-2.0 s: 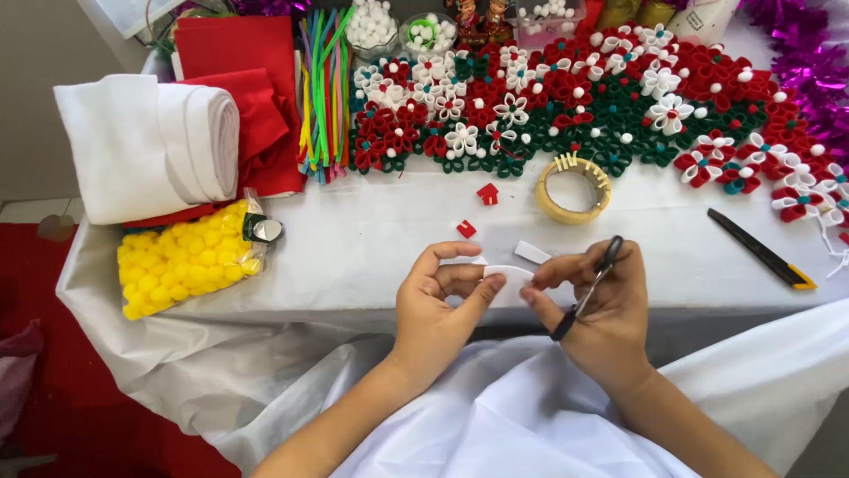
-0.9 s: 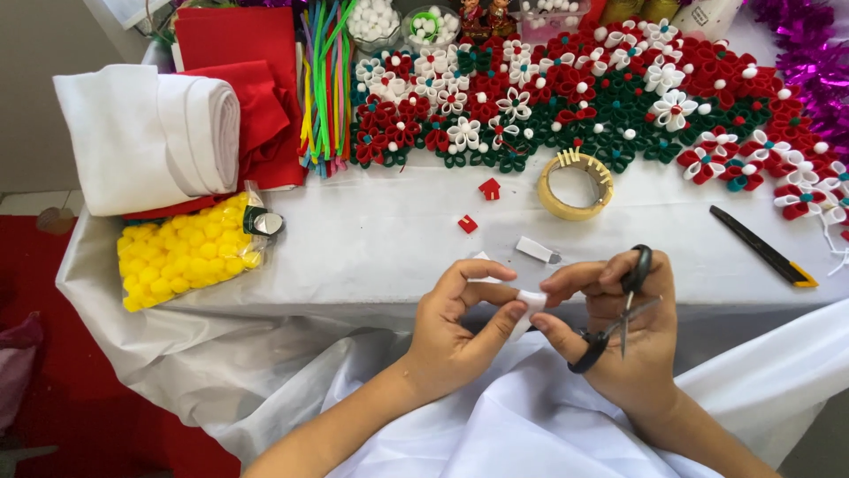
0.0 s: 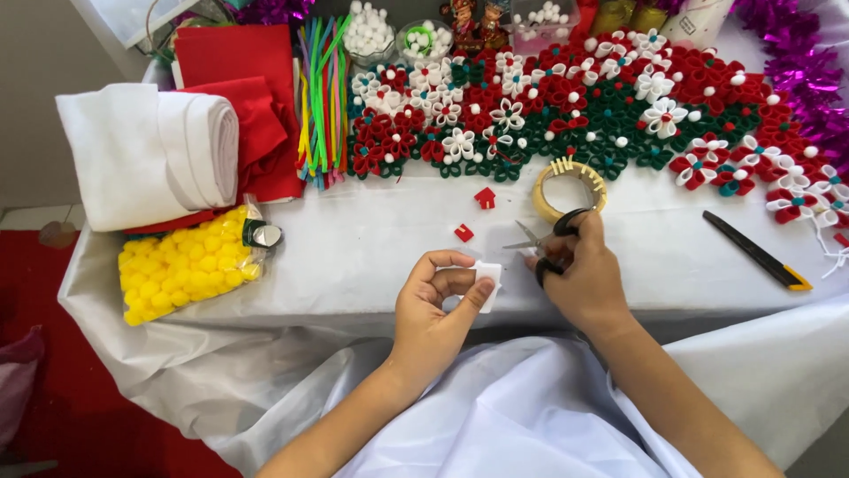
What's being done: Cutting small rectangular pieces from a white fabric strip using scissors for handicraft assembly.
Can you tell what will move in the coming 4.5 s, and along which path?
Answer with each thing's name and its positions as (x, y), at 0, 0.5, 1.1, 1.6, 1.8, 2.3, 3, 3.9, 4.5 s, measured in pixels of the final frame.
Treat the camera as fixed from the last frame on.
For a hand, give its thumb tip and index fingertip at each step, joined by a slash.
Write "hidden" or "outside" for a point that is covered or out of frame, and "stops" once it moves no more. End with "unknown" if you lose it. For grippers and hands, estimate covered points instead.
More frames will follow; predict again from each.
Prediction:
black-handled scissors: (552, 244) (581, 240) (592, 228) (596, 232) (610, 229) (561, 251) (574, 248) (630, 241) (671, 265)
white fabric square: (488, 283) (488, 287) (482, 282) (484, 281) (481, 283) (479, 288) (477, 287) (515, 242) (532, 258)
small white fabric strip: hidden hidden (567, 248) (548, 257) (547, 258) (545, 259) (542, 260) (569, 239) (566, 276)
small white fabric strip: hidden hidden hidden (536, 278) (516, 257) stops
left hand: (491, 284)/(472, 266) (490, 288)/(471, 268) (482, 280)/(468, 263) (479, 279)/(461, 274) (480, 276)/(472, 269) (481, 279)/(478, 264) (478, 288)/(486, 266) (508, 264)/(509, 200) (531, 268)/(496, 198)
right hand: (529, 261)/(566, 235) (558, 256)/(587, 234) (564, 246)/(603, 225) (559, 248)/(594, 225) (559, 242)/(606, 222) (542, 275)/(565, 240) (555, 267)/(577, 234) (582, 244)/(628, 223) (590, 292)/(651, 237)

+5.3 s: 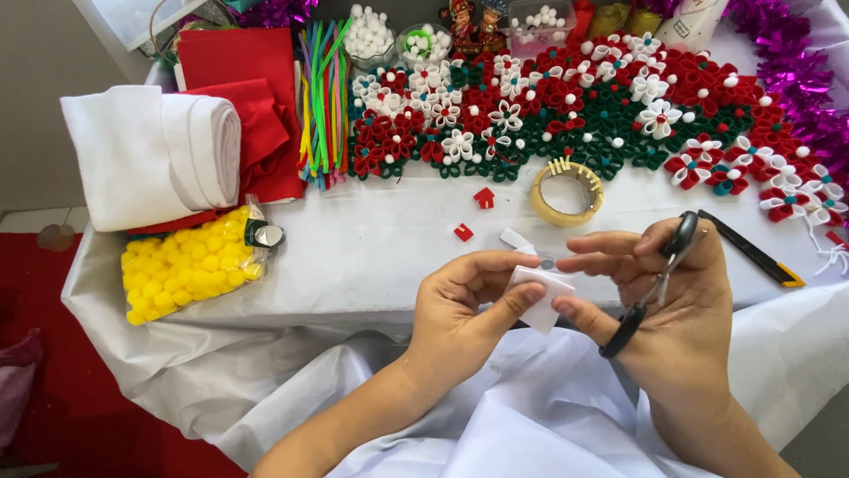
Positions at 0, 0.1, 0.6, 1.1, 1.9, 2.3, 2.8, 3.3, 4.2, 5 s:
black-handled scissors: (659, 284) (655, 284) (656, 283) (664, 309) (663, 287) (669, 279) (668, 282) (659, 284) (649, 332) (618, 248)
white fabric square: (541, 296) (541, 295) (547, 300) (544, 301) (543, 305) (545, 311) (540, 314) (539, 313) (545, 302) (525, 286)
small white fabric strip: (553, 281) (553, 282) (555, 284) (550, 283) (552, 290) hidden hidden hidden (544, 290) (562, 246)
left hand: (538, 291)/(536, 265) (535, 289)/(535, 268) (541, 298)/(536, 273) (538, 298)/(536, 269) (530, 297)/(536, 289) (524, 292)/(528, 299) (523, 290)/(520, 249) (532, 312)/(521, 254) (527, 308)/(518, 252) (501, 286)/(486, 249)
right hand: (561, 312)/(642, 256) (560, 314)/(632, 257) (566, 301)/(640, 257) (565, 314)/(670, 274) (565, 307)/(644, 265) (573, 299)/(639, 264) (572, 304)/(635, 267) (567, 308)/(633, 268) (556, 321)/(651, 287) (571, 255)/(619, 230)

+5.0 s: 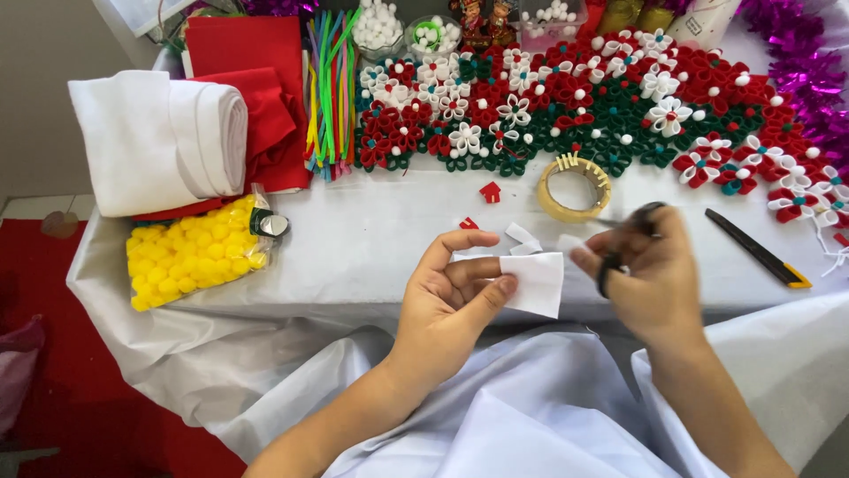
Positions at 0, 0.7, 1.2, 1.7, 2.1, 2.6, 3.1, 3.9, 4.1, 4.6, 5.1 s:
black-handled scissors: (626, 247) (664, 275) (658, 276) (644, 296) (622, 243) (584, 251) (725, 290) (633, 282) (639, 279) (602, 244) (607, 278)
white fabric square: (533, 283) (530, 274) (540, 289) (541, 300) (512, 275) (492, 283) (521, 286) (535, 307) (536, 302) (507, 276) (537, 299)
small white fabric strip: (570, 244) (556, 257) (556, 257) (556, 257) (556, 257) (551, 257) (588, 298) (543, 294) (547, 287) (548, 254) (555, 256)
left hand: (509, 282)/(495, 245) (506, 279)/(502, 250) (513, 288)/(519, 256) (522, 289)/(516, 278) (486, 269)/(479, 270) (521, 314)/(485, 275) (515, 279)/(515, 250) (512, 295)/(535, 280) (513, 291)/(529, 265) (491, 273)/(489, 247) (523, 310)/(494, 245)
right hand: (578, 254)/(628, 230) (594, 290)/(631, 262) (573, 296)/(630, 266) (556, 315)/(626, 274) (576, 254)/(627, 231) (562, 266)/(597, 240) (615, 307)/(695, 266) (551, 301)/(627, 262) (560, 298)/(636, 261) (562, 255)/(615, 237) (551, 294)/(595, 265)

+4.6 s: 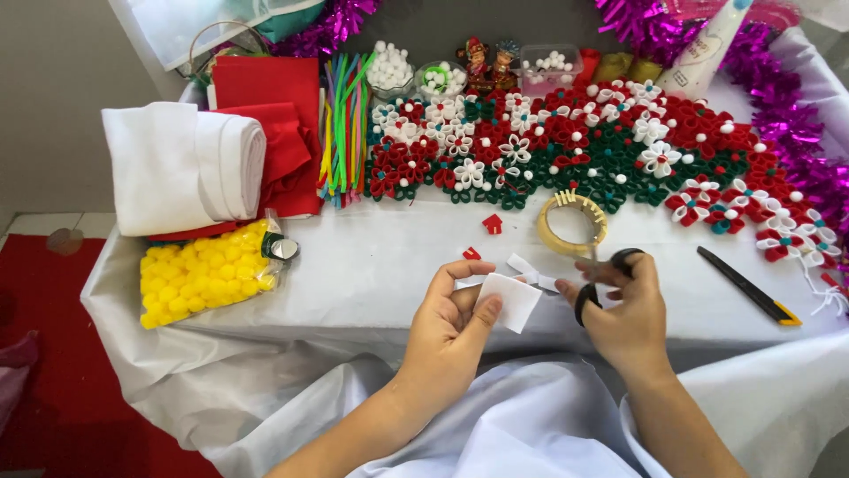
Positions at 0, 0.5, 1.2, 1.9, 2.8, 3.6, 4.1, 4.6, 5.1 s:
black-handled scissors: (600, 275) (604, 306) (620, 305) (611, 320) (605, 311) (636, 353) (654, 383) (643, 364) (615, 324)
white fabric square: (509, 301) (538, 325) (534, 344) (530, 332) (529, 337) (545, 365) (553, 388) (547, 368) (542, 350)
left hand: (495, 298)/(493, 274) (526, 334)/(498, 272) (502, 332)/(502, 295) (527, 342)/(502, 297) (513, 347)/(511, 287) (542, 388)/(543, 350) (542, 385)/(543, 367) (542, 362)/(532, 338) (543, 358)/(541, 337)
right hand: (561, 284)/(611, 269) (551, 321)/(593, 293) (553, 340)/(584, 305) (541, 350)/(586, 310) (547, 350)/(569, 304) (559, 390)/(612, 328) (569, 433)/(632, 361) (567, 390)/(615, 337) (552, 350)/(596, 308)

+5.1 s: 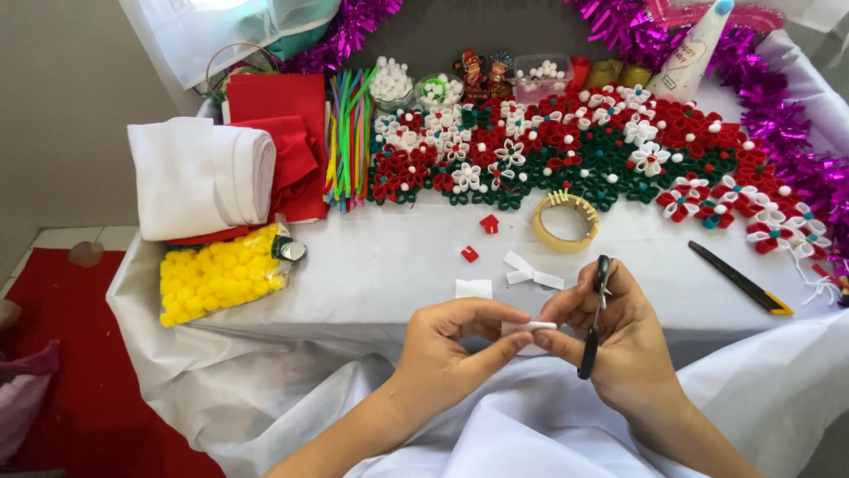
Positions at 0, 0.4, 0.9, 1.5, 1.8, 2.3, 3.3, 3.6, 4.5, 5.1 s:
black-handled scissors: (597, 308) (600, 297) (617, 305) (631, 342) (633, 345) (633, 355) (607, 332) (601, 333) (589, 400) (589, 408)
white fabric square: (528, 333) (527, 337) (530, 336) (528, 359) (531, 357) (534, 346) (528, 338) (525, 343) (535, 344) (540, 352)
left hand: (527, 339)/(526, 320) (523, 323)/(523, 317) (516, 328)/(517, 323) (529, 358)/(512, 325) (516, 344)/(531, 347) (529, 367)/(532, 336) (534, 355)/(525, 308) (536, 356)/(526, 319) (530, 354)/(521, 307) (533, 354)/(525, 355)
right hand: (539, 335)/(579, 294) (540, 320)/(584, 286) (548, 325)/(601, 294) (554, 355)/(617, 322) (554, 355)/(614, 318) (549, 364)/(623, 322) (537, 348)/(588, 316) (531, 356)/(580, 319) (565, 344)/(562, 346) (557, 360)/(594, 382)

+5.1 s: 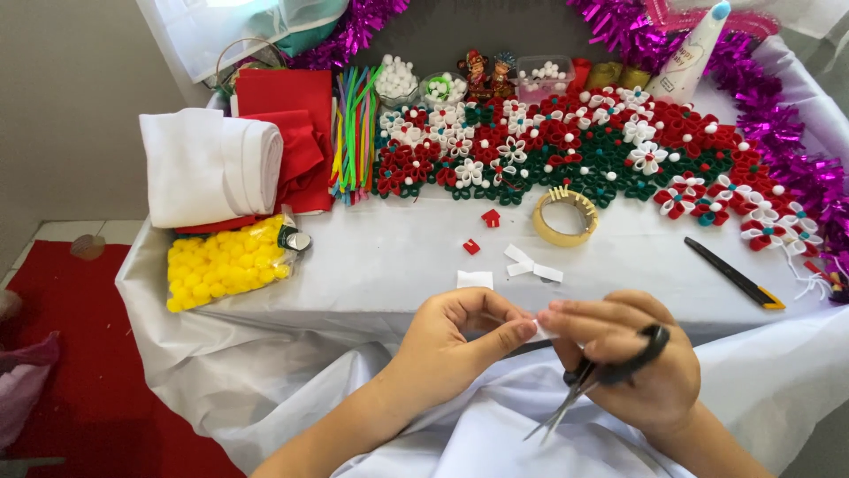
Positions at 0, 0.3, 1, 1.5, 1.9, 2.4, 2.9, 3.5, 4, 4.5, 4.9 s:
black-handled scissors: (584, 381) (640, 304) (612, 302) (597, 301) (597, 301) (637, 305) (618, 354) (621, 350) (632, 332) (616, 305) (612, 306)
left hand: (531, 328)/(524, 331) (531, 328)/(518, 330) (528, 322)/(516, 300) (524, 323)/(513, 301) (524, 324)/(516, 305) (519, 319)/(507, 314) (510, 320)/(528, 325) (535, 350)/(535, 332) (529, 336)/(538, 322) (547, 354)/(531, 306) (552, 351)/(539, 329)
right hand: (554, 337)/(589, 355) (565, 333)/(607, 286) (546, 319)/(602, 289) (539, 333)/(580, 286) (539, 333)/(581, 286) (556, 332)/(602, 287) (534, 360)/(606, 320) (547, 344)/(615, 315) (549, 344)/(617, 304) (549, 352)/(583, 300) (547, 359)/(578, 302)

